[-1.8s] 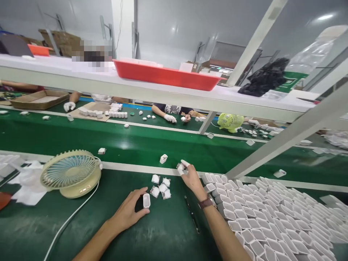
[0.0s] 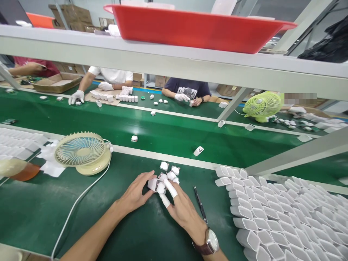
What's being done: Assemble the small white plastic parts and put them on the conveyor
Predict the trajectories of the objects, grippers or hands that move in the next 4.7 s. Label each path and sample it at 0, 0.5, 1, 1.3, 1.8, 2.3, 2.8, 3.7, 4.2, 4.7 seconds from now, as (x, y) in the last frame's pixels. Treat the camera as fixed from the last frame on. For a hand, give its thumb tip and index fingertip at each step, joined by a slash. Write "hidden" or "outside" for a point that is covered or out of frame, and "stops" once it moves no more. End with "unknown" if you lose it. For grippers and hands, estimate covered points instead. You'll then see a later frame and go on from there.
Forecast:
white plastic charger shell: (153, 184) (153, 184) (153, 185) (154, 186) (161, 193) (161, 194) (162, 194) (159, 197) (158, 197) (166, 194)
white-capped circuit insert: (134, 138) (134, 138) (134, 138) (134, 138) (134, 138) (134, 138) (134, 138) (187, 151) (173, 173) (169, 173)
left hand: (153, 187)/(154, 170) (153, 188)/(154, 170) (153, 188)/(155, 171) (155, 191)/(156, 172) (156, 197)/(160, 188) (156, 198)/(160, 197) (157, 198)/(160, 197) (188, 152)/(188, 145) (174, 177)/(175, 167) (160, 189)/(161, 182)
right hand: (169, 195)/(166, 178) (170, 194)/(167, 178) (167, 194)/(165, 177) (164, 196)/(163, 177) (165, 197)/(160, 188) (165, 200)/(159, 193) (164, 200)/(160, 194) (161, 202)/(158, 199) (160, 201)/(157, 199) (170, 200)/(165, 192)

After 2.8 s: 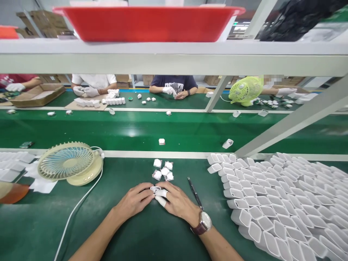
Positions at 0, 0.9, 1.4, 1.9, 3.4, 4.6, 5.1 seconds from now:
white plastic charger shell: (155, 191) (153, 194) (152, 194) (158, 190) (153, 186) (150, 141) (158, 142)
white-capped circuit insert: (162, 141) (178, 145) (166, 169) (163, 170) stops
left hand: (152, 195)/(155, 194) (179, 146)/(178, 139) (166, 173)/(167, 163) (152, 186)/(154, 180) (156, 187)/(156, 177) (160, 141)/(157, 134) (216, 177)/(216, 176)
right hand: (159, 196)/(154, 191) (156, 199)/(153, 196) (155, 198)/(153, 197) (163, 195)/(156, 188) (156, 193)/(156, 181) (154, 201)/(153, 190) unknown

